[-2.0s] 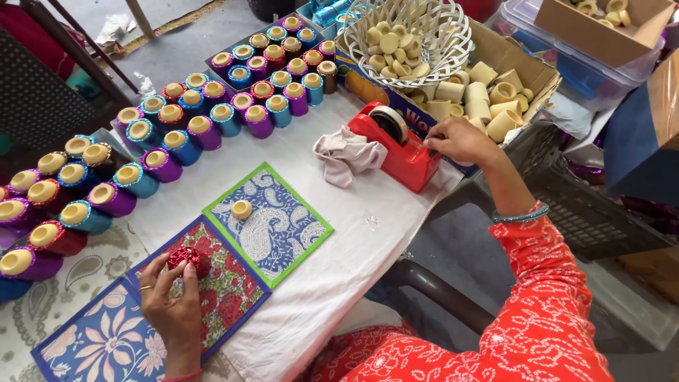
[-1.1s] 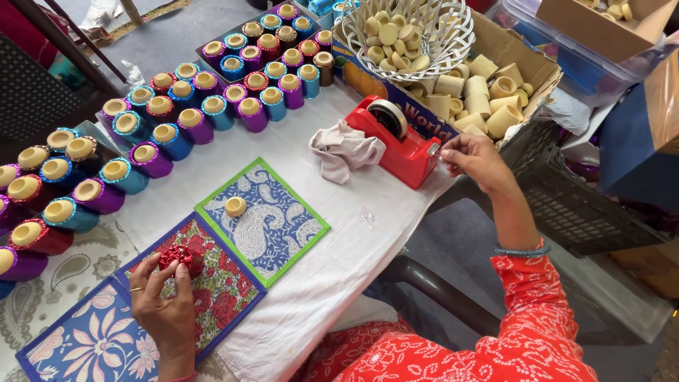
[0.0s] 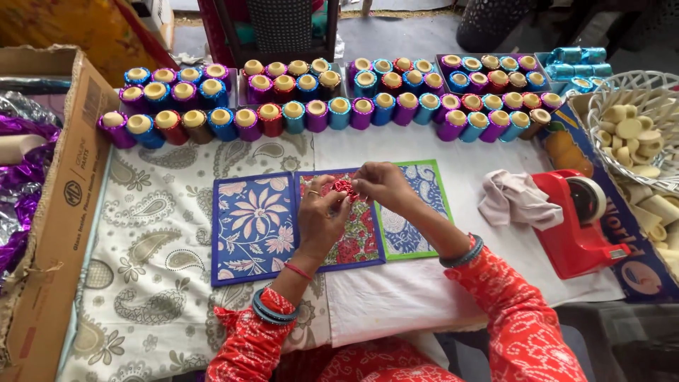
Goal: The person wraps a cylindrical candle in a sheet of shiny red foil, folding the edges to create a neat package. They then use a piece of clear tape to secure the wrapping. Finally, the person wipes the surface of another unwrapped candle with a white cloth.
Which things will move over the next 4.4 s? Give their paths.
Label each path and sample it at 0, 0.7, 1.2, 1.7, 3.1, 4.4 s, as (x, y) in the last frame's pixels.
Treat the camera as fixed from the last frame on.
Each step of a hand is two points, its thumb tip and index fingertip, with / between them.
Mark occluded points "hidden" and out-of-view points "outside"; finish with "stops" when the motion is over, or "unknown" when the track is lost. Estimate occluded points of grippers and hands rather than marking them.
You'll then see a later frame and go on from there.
left hand: (348, 200)/(343, 196) (351, 202)/(347, 195) (349, 202)/(345, 197) (349, 201)/(345, 195) (357, 209)/(335, 175) (342, 204)/(345, 179)
right hand: (354, 182)/(356, 185) (349, 188)/(356, 183) (353, 183)/(357, 167) (347, 179)/(351, 161) (371, 206)/(347, 188) (352, 204)/(352, 191)

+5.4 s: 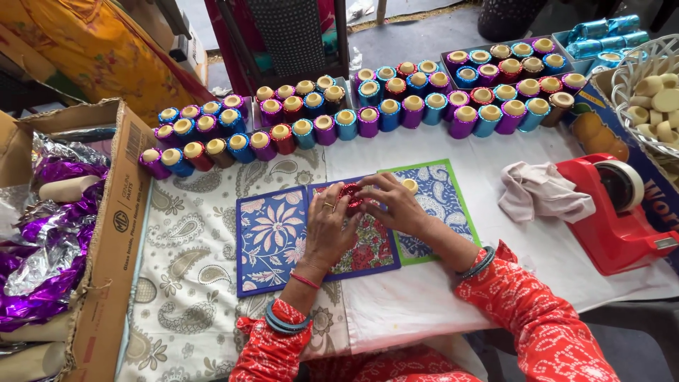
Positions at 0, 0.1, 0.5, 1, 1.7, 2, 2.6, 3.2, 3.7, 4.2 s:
right hand: (363, 207)/(358, 192) (362, 210)/(360, 199) (361, 207)/(358, 192) (356, 213)/(349, 192) (357, 217)/(352, 184) (354, 217)/(357, 188) (352, 219)/(345, 202) (351, 223)/(342, 199) (350, 222)/(346, 204) (352, 215)/(351, 198)

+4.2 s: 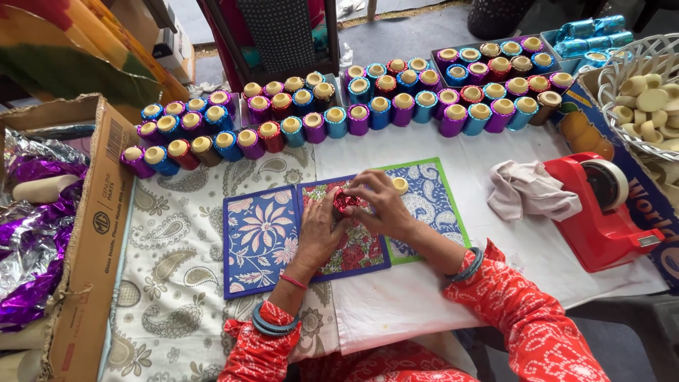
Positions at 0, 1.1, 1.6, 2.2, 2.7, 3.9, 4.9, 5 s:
small round cream cap: (399, 186) (399, 186) (399, 186) (399, 186) (399, 186) (353, 191) stops
left hand: (350, 219)/(336, 186) (353, 220)/(338, 186) (355, 218)/(335, 181) (358, 219)/(336, 182) (359, 215)/(344, 187) stops
right hand: (345, 212)/(344, 195) (353, 219)/(351, 209) (357, 218)/(352, 208) (364, 204)/(360, 189) (504, 237)/(504, 230) (358, 200)/(349, 182) (356, 202)/(349, 195) (358, 198)/(350, 189)

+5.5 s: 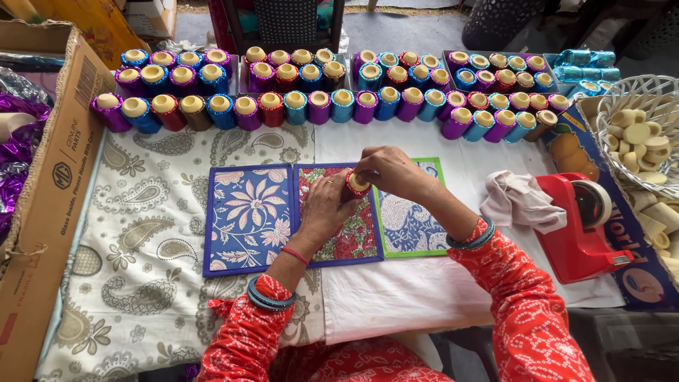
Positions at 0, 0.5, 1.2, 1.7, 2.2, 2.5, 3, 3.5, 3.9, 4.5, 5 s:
red foil-wrapped candle: (355, 187) (356, 186) (354, 187) (359, 182) (426, 128) (441, 122) stops
small round cream cap: (359, 181) (359, 182) (357, 179) (364, 177) (431, 121) (448, 116) (451, 116) (453, 116) (447, 114) stops
left hand: (361, 203)/(350, 170) (361, 202)/(350, 171) (364, 207)/(344, 165) (372, 196)/(357, 169) (437, 141)/(425, 118) (452, 135)/(441, 114) (457, 136)/(438, 119) (457, 133)/(441, 118) (432, 142)/(422, 117) (378, 196)/(371, 175) (378, 204)/(373, 184)
right hand: (361, 177)/(357, 173) (359, 177)/(361, 177) (391, 196)/(388, 186) (396, 196)/(395, 176) (408, 193)/(411, 188) (406, 197)/(409, 190) (406, 197)/(410, 188) (405, 197)/(409, 189) (406, 195)/(410, 189) (402, 197)/(404, 192) (401, 196)/(403, 191)

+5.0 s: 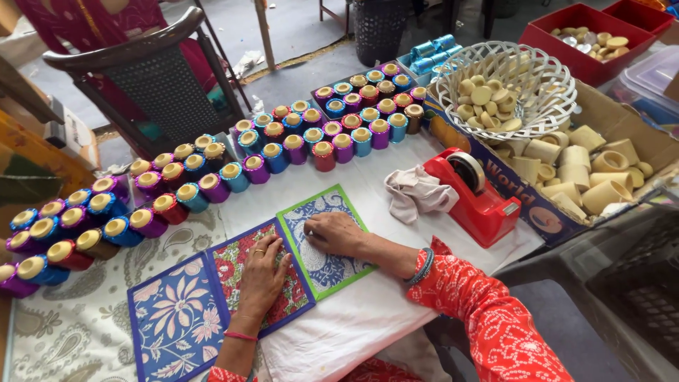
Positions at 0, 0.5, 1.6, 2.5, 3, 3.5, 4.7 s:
unwrapped cream candle: hidden hidden hidden (540, 151) (581, 124) (594, 136) hidden
left hand: (289, 256)/(279, 239) (288, 257)/(277, 239) (285, 260)/(274, 241) (286, 259)/(276, 240) (283, 265)/(274, 243) (283, 271)/(273, 249) (283, 262)/(270, 239)
right hand: (307, 238)/(309, 232) (306, 237)/(306, 232) (535, 151)/(548, 139) (526, 168)/(547, 133) (578, 120)/(598, 116) (604, 138)/(618, 126) (372, 220)/(371, 183)

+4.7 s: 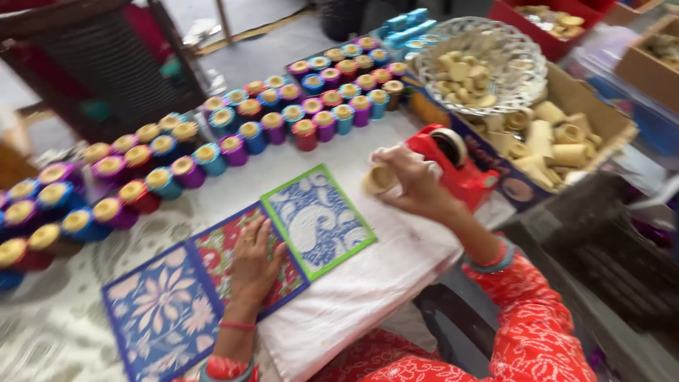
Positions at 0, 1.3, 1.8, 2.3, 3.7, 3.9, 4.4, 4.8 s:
white cloth: (408, 162) (239, 223) (287, 249) (288, 246) (294, 241) (264, 224) (259, 221) (271, 213)
unwrapped cream candle: (381, 178) (243, 251) (251, 244) (252, 236) (253, 231) (248, 240) (245, 235) (244, 236)
left hand: (281, 243)/(265, 221) (221, 233)/(248, 229) (238, 239)/(230, 222) (241, 241)/(235, 223) (240, 235)/(234, 217) (235, 234)/(242, 230) (231, 233)/(242, 228) (233, 231)/(241, 220)
right hand: (375, 196)/(374, 158) (252, 251)/(221, 246) (259, 241)/(250, 226) (259, 233)/(252, 219) (261, 225)/(253, 213) (260, 239)/(249, 222) (256, 232)/(244, 218) (257, 228)/(248, 211)

